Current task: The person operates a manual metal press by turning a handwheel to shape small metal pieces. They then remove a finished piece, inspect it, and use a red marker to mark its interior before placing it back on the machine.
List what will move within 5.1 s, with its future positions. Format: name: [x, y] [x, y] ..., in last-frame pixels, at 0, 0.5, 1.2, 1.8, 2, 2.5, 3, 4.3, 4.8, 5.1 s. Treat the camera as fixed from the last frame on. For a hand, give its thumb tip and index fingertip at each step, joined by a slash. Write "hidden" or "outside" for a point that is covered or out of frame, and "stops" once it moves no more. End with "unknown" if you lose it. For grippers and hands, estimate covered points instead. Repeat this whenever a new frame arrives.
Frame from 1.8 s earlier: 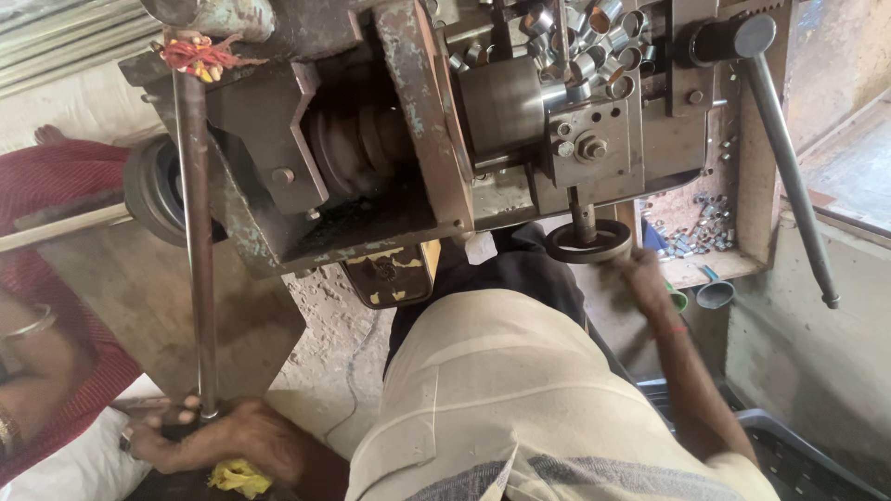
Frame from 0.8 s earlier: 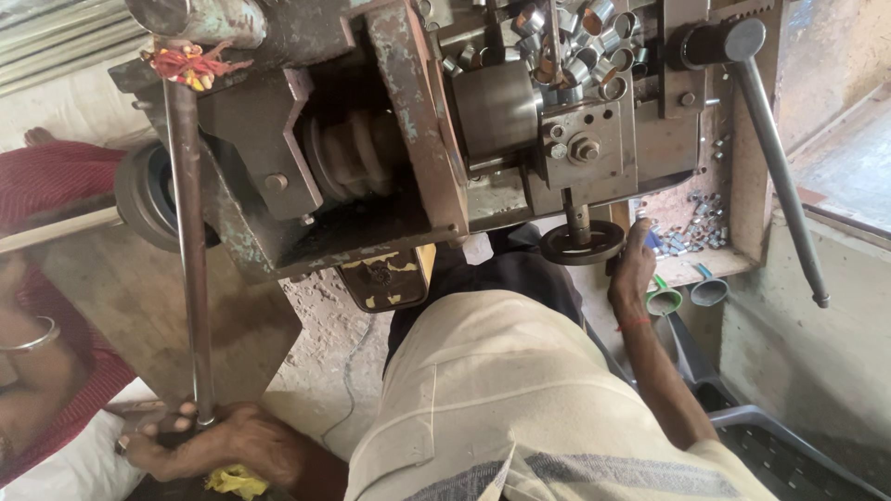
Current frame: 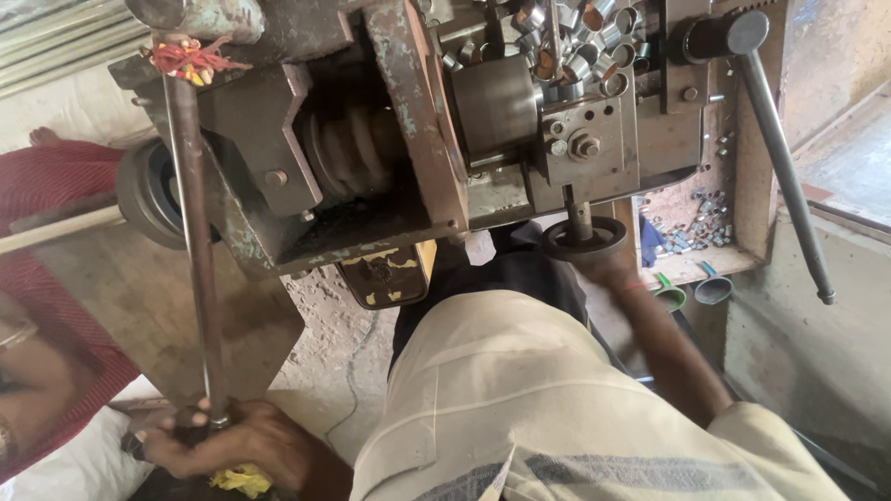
left hand: [154, 435]/[177, 429] [128, 437]/[152, 430] [125, 440]/[150, 430] [131, 429]/[162, 430] [129, 430]/[155, 431] [131, 436]/[161, 429] [125, 441]/[148, 434] [126, 438]/[153, 433] [140, 439]/[172, 433] [134, 439]/[155, 429]
right hand: [571, 239]/[562, 234] [601, 252]/[594, 239] [642, 223]/[609, 256] [542, 254]/[542, 247] [610, 248]/[605, 243] [572, 244]/[569, 236] [541, 262]/[545, 250] [610, 253]/[601, 252] [577, 250]/[567, 240] [609, 257]/[601, 239]

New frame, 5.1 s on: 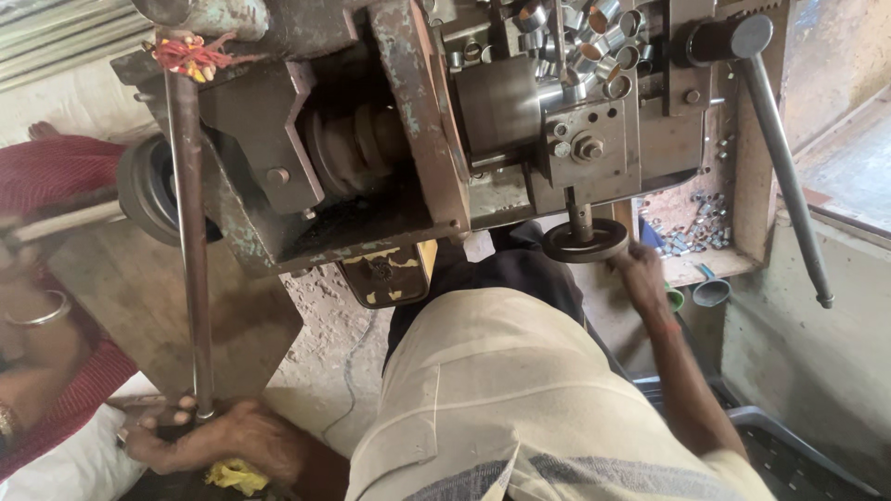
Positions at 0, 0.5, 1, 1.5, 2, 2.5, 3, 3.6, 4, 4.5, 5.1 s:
right hand: [605, 256]/[598, 237] [642, 227]/[603, 235] [646, 221]/[612, 254] [603, 248]/[595, 253] [572, 244]/[566, 236] [553, 260]/[550, 260] [647, 220]/[610, 253] [540, 247]/[541, 247] [558, 270]/[554, 274] [560, 268]/[554, 253] [633, 229]/[594, 233]

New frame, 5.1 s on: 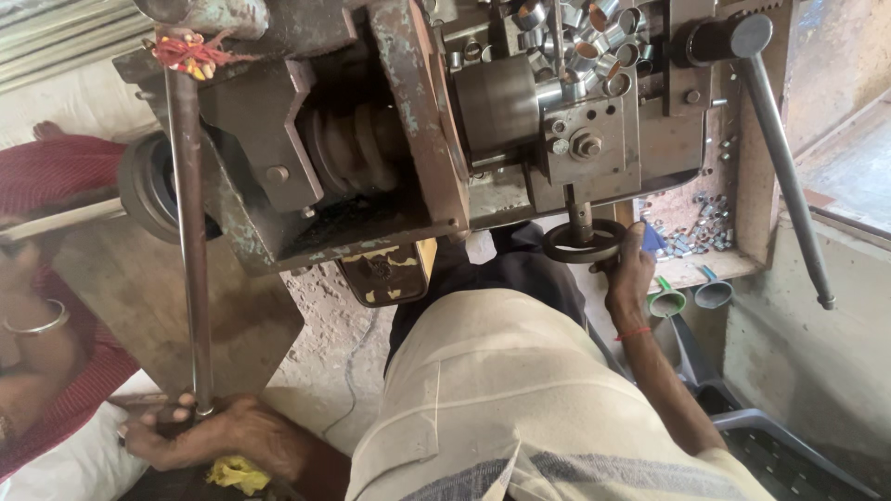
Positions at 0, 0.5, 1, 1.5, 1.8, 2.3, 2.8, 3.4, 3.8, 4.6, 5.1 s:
right hand: [640, 230]/[601, 234] [655, 222]/[620, 259] [606, 249]/[602, 254] [578, 242]/[574, 240] [612, 251]/[601, 250] [645, 230]/[607, 241] [652, 224]/[619, 259] [610, 259]/[583, 265] [570, 244]/[570, 244] [644, 230]/[604, 238] [657, 223]/[620, 256]

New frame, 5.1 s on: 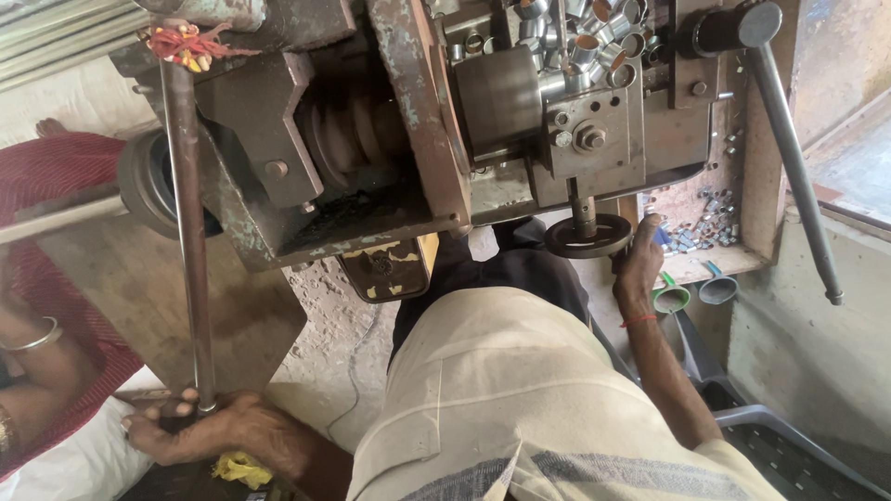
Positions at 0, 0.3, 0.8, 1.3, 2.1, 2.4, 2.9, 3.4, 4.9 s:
right hand: [659, 218]/[621, 252] [635, 225]/[610, 262] [607, 260]/[597, 266] [572, 252]/[563, 239] [648, 221]/[607, 236] [656, 216]/[622, 253] [541, 250]/[541, 236] [573, 230]/[564, 215] [655, 216]/[620, 253]

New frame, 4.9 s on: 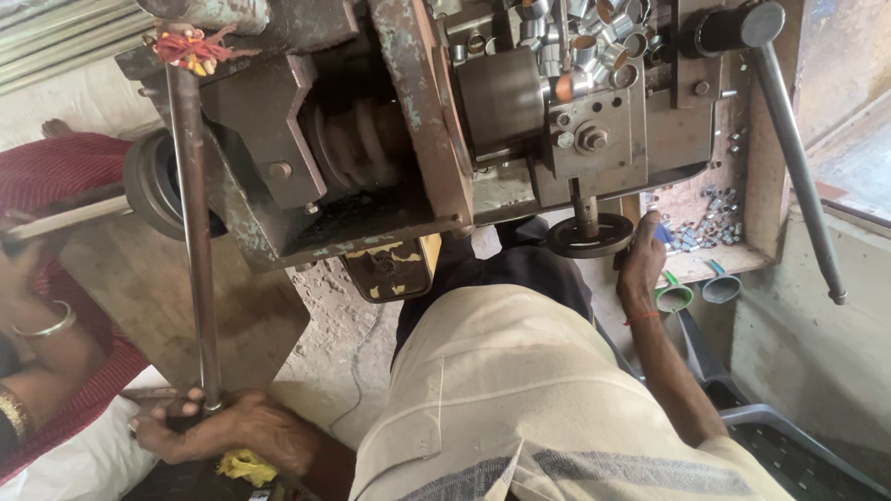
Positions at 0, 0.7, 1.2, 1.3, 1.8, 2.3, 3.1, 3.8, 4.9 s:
right hand: [658, 215]/[623, 251] [569, 268]/[563, 273] [554, 267]/[553, 255] [597, 255]/[592, 241] [646, 228]/[610, 235] [659, 216]/[624, 253] [549, 253]/[544, 243] [561, 252]/[560, 242] [594, 243]/[593, 245]

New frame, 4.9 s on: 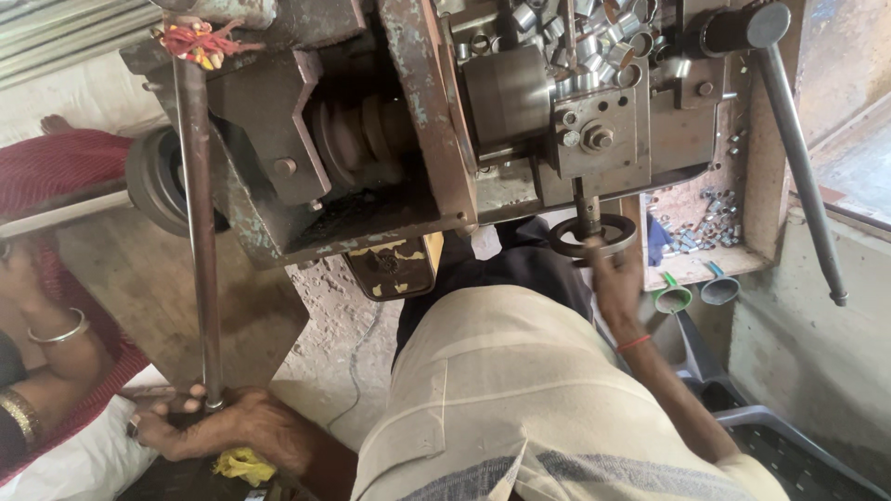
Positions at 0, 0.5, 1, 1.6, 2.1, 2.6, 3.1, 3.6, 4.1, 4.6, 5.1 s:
right hand: [593, 244]/[591, 246] [573, 273]/[563, 277] [552, 263]/[552, 256] [639, 231]/[605, 235] [655, 218]/[623, 254] [603, 238]/[595, 235] [592, 243]/[578, 232] [584, 254]/[580, 254] [651, 225]/[610, 236] [642, 231]/[612, 266] [605, 267]/[589, 269]

